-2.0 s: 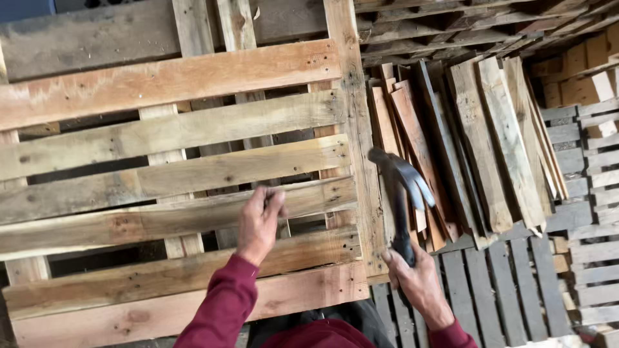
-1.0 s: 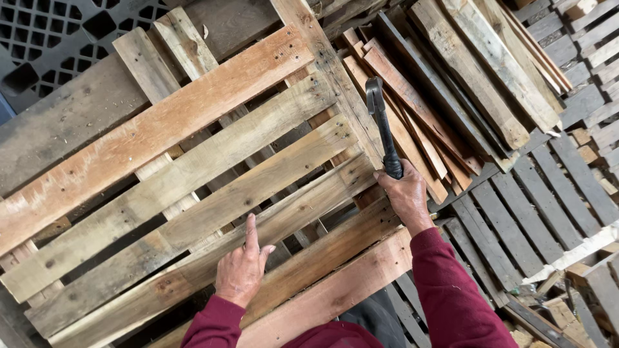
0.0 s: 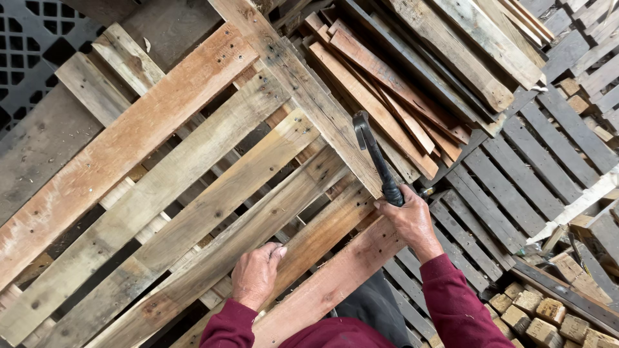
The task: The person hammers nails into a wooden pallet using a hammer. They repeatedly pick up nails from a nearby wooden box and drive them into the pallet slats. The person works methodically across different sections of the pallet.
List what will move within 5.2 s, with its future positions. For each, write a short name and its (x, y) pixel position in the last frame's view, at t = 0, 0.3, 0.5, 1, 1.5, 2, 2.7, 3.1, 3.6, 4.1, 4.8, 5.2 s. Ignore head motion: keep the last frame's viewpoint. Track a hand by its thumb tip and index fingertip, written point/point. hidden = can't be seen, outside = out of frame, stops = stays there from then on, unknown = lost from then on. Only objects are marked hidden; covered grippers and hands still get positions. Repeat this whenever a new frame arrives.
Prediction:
claw hammer with black handle: (374, 155) (373, 154) (391, 159) (400, 269) (422, 241) (403, 217) (436, 203) (413, 183) (460, 167) (462, 155) (411, 226) (392, 225)
handful of dark nails: hidden (275, 260) (289, 243) (342, 231) (331, 222) (338, 182) (345, 183) (317, 180) hidden hidden (314, 178) (321, 203)
warped brown slat with reddish knot: (221, 253) (207, 251) stops
left hand: (284, 251)/(280, 250) (280, 236)/(290, 230) (287, 222)/(294, 213) (341, 212)/(348, 214) (322, 205)/(336, 209) (353, 172)/(350, 170) (352, 175)/(352, 167) (316, 168)/(317, 161) (308, 165)/(310, 155) (300, 171)/(301, 161) (314, 171)/(316, 162) (308, 191)/(321, 177)
right hand: (376, 207)/(385, 199) (373, 202)/(381, 195) (389, 210)/(397, 203) (382, 321)/(387, 315) (408, 291)/(412, 288) (411, 258)/(408, 261) (436, 257)/(430, 263) (430, 232)/(428, 241) (486, 243)/(463, 249) (468, 218)/(454, 227) (423, 277)/(419, 281) (399, 268)/(399, 276)

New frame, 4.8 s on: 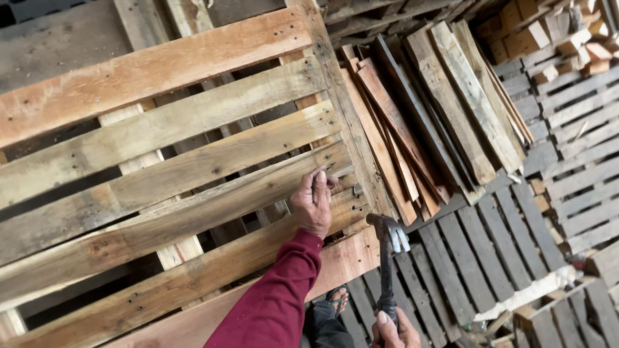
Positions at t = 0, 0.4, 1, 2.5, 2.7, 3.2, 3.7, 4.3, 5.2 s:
claw hammer with black handle: (386, 261) (371, 253) (357, 254) (387, 275) (376, 279) (385, 268) (385, 256) (515, 249) (426, 251)
handful of dark nails: (320, 182) (318, 208) (315, 230) (335, 208) (342, 213) (351, 218) (322, 197) hidden hidden
left hand: (323, 175)/(327, 168) (309, 192)/(325, 184) (315, 210)/(319, 209) (352, 213)/(353, 210) (358, 217)/(359, 210) (362, 223)/(365, 214) (330, 189)/(329, 187) (322, 184)/(319, 190) (324, 186)/(320, 191)
right hand: (385, 312)/(378, 316) (367, 296)/(364, 305) (348, 294)/(343, 304) (370, 316)/(360, 310) (365, 317)/(357, 309) (375, 314)/(370, 320) (379, 303)/(380, 314) (478, 302)/(465, 311) (404, 309)/(392, 320)

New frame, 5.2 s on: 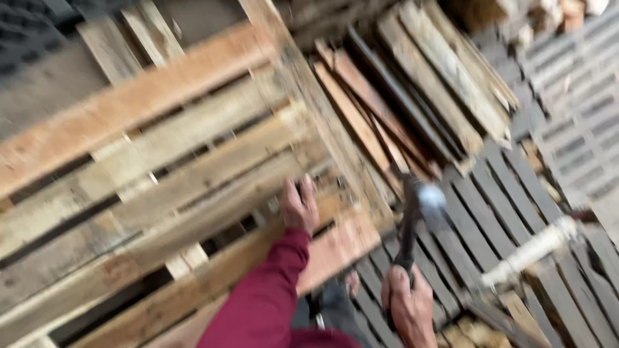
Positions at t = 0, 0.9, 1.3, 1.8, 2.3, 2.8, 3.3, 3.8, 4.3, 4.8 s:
claw hammer with black handle: (411, 222) (387, 229) (378, 190) (359, 186) (367, 201) (391, 203) (381, 199) (394, 182) (365, 238) (365, 247)
handful of dark nails: hidden (273, 161) (293, 174) (319, 191) (318, 194) (318, 188) (308, 196) (301, 205) (300, 192) (325, 187)
left hand: (306, 178)/(304, 183) (285, 158)/(277, 158) (305, 177)/(305, 179) (322, 190)/(318, 190) (323, 190)/(319, 190) (322, 188)/(318, 188) (312, 193)/(309, 193) (306, 200)/(302, 200) (315, 189)/(318, 192) (341, 189)/(343, 181)
right hand: (397, 279)/(388, 291) (381, 271)/(382, 272) (391, 249)/(406, 228) (376, 247)/(392, 211) (388, 262)/(406, 232) (422, 245)/(432, 238) (417, 227)/(424, 220) (430, 196)/(429, 181) (358, 291)/(365, 284) (347, 292)/(355, 296)

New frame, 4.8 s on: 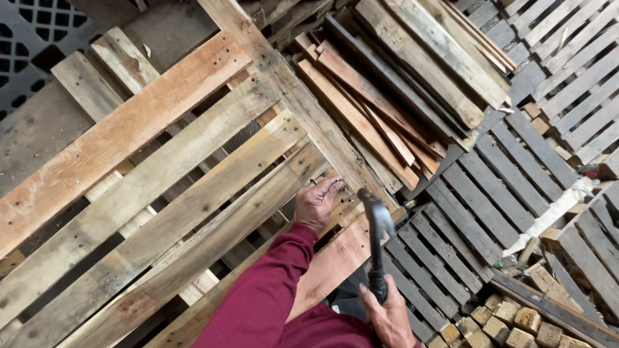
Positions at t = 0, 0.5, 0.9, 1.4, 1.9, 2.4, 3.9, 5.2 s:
claw hammer with black handle: (375, 240) (365, 222) (386, 225) (416, 230) (454, 235) (442, 245) (352, 195) (327, 239)
handful of dark nails: (324, 187) (323, 183) hidden hidden hidden hidden (303, 166) hidden
warped brown slat with reddish knot: (190, 256) (190, 256) (190, 256) (190, 256) (190, 256) (190, 256) (187, 273) (211, 257)
left hand: (341, 187)/(341, 178) (345, 189)/(345, 179) (304, 185)/(300, 170) (299, 186)/(297, 180) (286, 175)/(288, 182) (276, 174)/(281, 176) (322, 164)/(320, 157) (308, 202)/(276, 180)
right hand: (363, 288)/(372, 290) (374, 276)/(378, 283) (461, 299)/(445, 274) (512, 302)/(492, 286) (409, 268)/(407, 260) (397, 269)/(396, 259) (364, 244)/(371, 249) (346, 273)/(353, 271)

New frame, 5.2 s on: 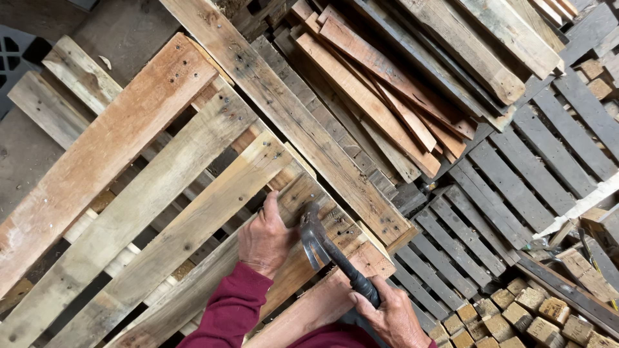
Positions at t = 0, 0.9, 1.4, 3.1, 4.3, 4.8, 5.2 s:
claw hammer with black handle: (334, 253) (392, 235) (373, 224) (505, 200) (365, 214) (361, 216) (382, 205)
handful of dark nails: hidden (270, 194) hidden hidden (279, 208) (280, 186) (264, 192)
warped brown slat with reddish knot: (211, 273) (177, 298) stops
left hand: (308, 219)/(271, 193) (280, 187)/(272, 180) (327, 205)/(290, 162) (249, 183)/(261, 185) (268, 190)/(276, 184) (293, 178)/(295, 182) (278, 207)/(279, 204)
right hand: (353, 295)/(363, 289) (392, 294)/(387, 289) (375, 277)/(374, 281) (439, 294)/(418, 283) (364, 260)/(367, 264) (364, 264)/(368, 266) (387, 266)/(389, 262)

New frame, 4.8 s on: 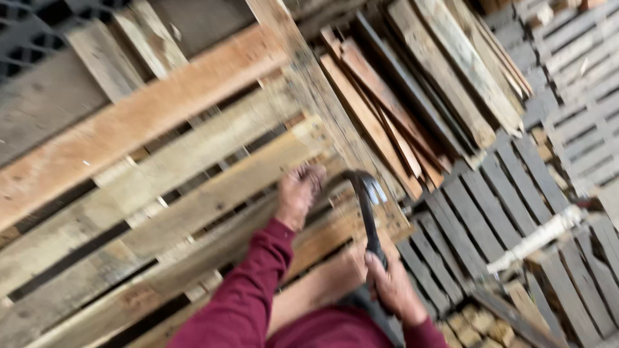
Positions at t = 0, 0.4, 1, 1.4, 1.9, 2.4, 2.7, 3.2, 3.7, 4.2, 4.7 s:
claw hammer with black handle: (368, 215) (391, 204) (380, 211) (366, 197) (388, 178) (401, 171) (488, 258) (372, 199) (359, 209) (394, 284) (401, 279)
handful of dark nails: (307, 175) (291, 178) (314, 164) (315, 162) (296, 161) (275, 160) (273, 160) (274, 164) (284, 193) (329, 251) (343, 239)
left hand: (320, 169)/(319, 174) (302, 193)/(303, 191) (330, 161)/(328, 156) (333, 164)/(333, 154) (278, 151)/(280, 155) (275, 155)/(279, 154) (273, 156)/(278, 153) (264, 144)/(277, 155) (268, 177)/(280, 170) (328, 233)/(331, 229) (358, 234)/(358, 231)
right hand: (367, 256)/(367, 260) (391, 256)/(390, 255) (378, 261)/(376, 267) (374, 246)/(375, 254) (392, 230)/(387, 237) (406, 231)/(401, 229) (439, 245)/(429, 236) (374, 223)/(374, 228) (364, 240)/(363, 252) (392, 324)/(388, 328) (407, 317)/(402, 323)

